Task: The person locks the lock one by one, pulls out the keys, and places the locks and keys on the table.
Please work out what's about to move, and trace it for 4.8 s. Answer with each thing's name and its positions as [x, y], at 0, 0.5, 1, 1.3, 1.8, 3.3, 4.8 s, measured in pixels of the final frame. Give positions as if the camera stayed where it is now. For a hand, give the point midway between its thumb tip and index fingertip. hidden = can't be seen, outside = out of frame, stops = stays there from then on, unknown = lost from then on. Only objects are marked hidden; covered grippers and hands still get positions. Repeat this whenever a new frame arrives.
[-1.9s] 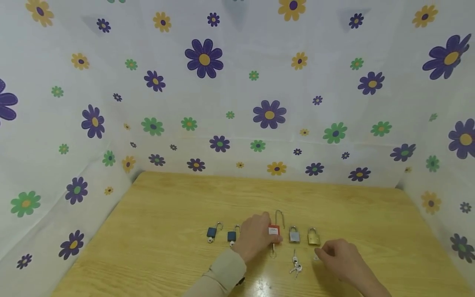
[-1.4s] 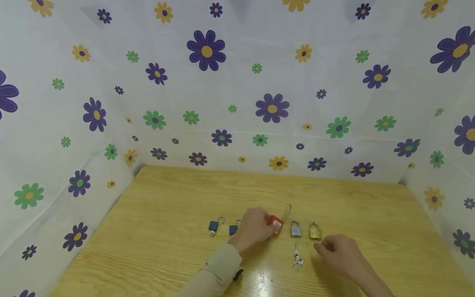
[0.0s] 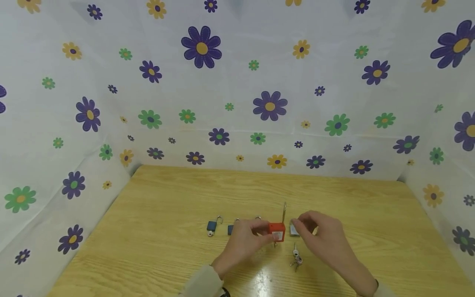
right hand: [283, 218] [278, 212] [278, 212] [278, 212] [277, 215] [279, 234] [271, 244]

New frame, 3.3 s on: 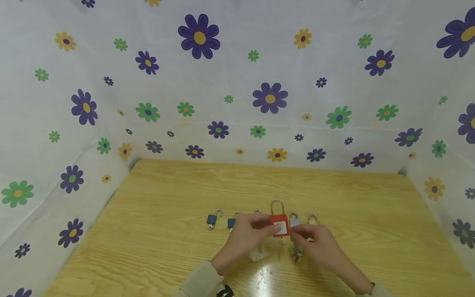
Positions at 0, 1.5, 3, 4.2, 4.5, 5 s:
right hand: [278, 228] [270, 238] [272, 241] [277, 236] stops

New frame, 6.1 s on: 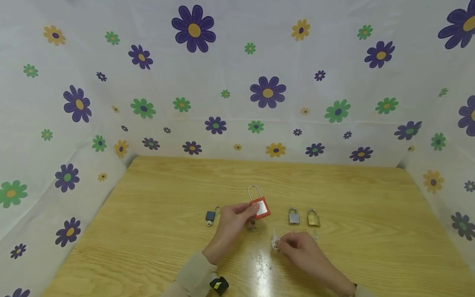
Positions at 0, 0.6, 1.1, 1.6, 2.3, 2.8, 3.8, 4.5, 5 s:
red padlock: [260, 208] [257, 211] [258, 212] [260, 214] [270, 218] [274, 215] stops
left hand: [249, 202] [248, 204] [248, 204] [250, 207] [260, 212] [263, 206] [259, 205] [241, 218] [244, 219]
right hand: [267, 241] [273, 240] [270, 241] [273, 241] [291, 237] [297, 237] [297, 241] [296, 242] [298, 245]

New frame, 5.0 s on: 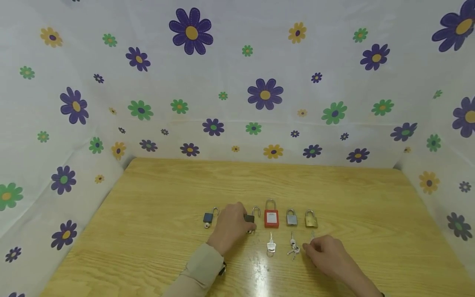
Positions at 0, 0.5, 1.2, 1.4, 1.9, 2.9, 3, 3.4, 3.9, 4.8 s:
black padlock: [249, 219] [250, 218] [249, 211] [252, 213] [255, 218] [261, 232] [262, 233] [264, 235] stops
small metal key on a ring: [251, 232] [248, 232] [251, 227] [253, 226] [255, 232] [258, 245] [259, 246] [261, 247] stops
left hand: [242, 220] [244, 221] [246, 210] [248, 212] [251, 217] [257, 230] stops
right hand: [295, 246] [295, 247] [293, 247] [291, 246] [278, 235] [263, 220] [261, 220] stops

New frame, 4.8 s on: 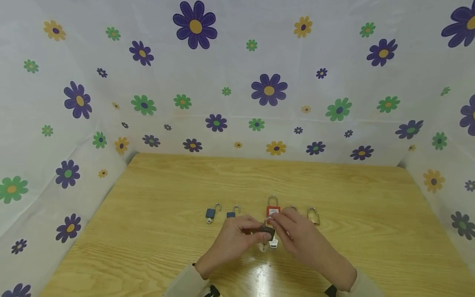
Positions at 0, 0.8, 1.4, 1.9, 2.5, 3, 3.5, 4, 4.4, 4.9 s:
black padlock: [268, 232] [270, 238] [273, 242] [274, 243] [274, 238] [267, 224] [267, 222] [268, 222] [268, 225] [271, 226]
small metal key on a ring: [263, 247] [267, 249] [271, 254] [272, 256] [274, 250] [273, 240] [273, 235] [275, 234] [276, 234] [279, 235]
left hand: [261, 227] [263, 231] [266, 237] [265, 239] [267, 234] [261, 219] [260, 216] [260, 217] stops
right hand: [260, 218] [264, 227] [267, 234] [267, 237] [266, 227] [264, 225] [257, 230] [260, 233] [265, 237] [270, 239]

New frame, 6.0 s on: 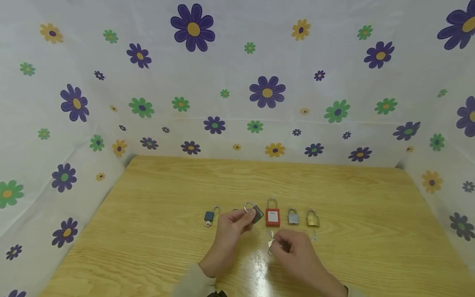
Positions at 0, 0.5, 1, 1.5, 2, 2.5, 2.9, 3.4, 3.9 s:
black padlock: [255, 214] [242, 212] [233, 215] [234, 215] [235, 216] [237, 216] [240, 216] [248, 216] [251, 216]
small metal key on a ring: [274, 239] [263, 239] [255, 243] [252, 243] stops
left hand: [249, 210] [235, 208] [227, 210] [228, 211] [229, 210] [230, 211] [236, 210] [241, 215] [241, 214]
right hand: [265, 242] [255, 240] [248, 243] [248, 239] [249, 239] [249, 239] [266, 228] [297, 222] [299, 224]

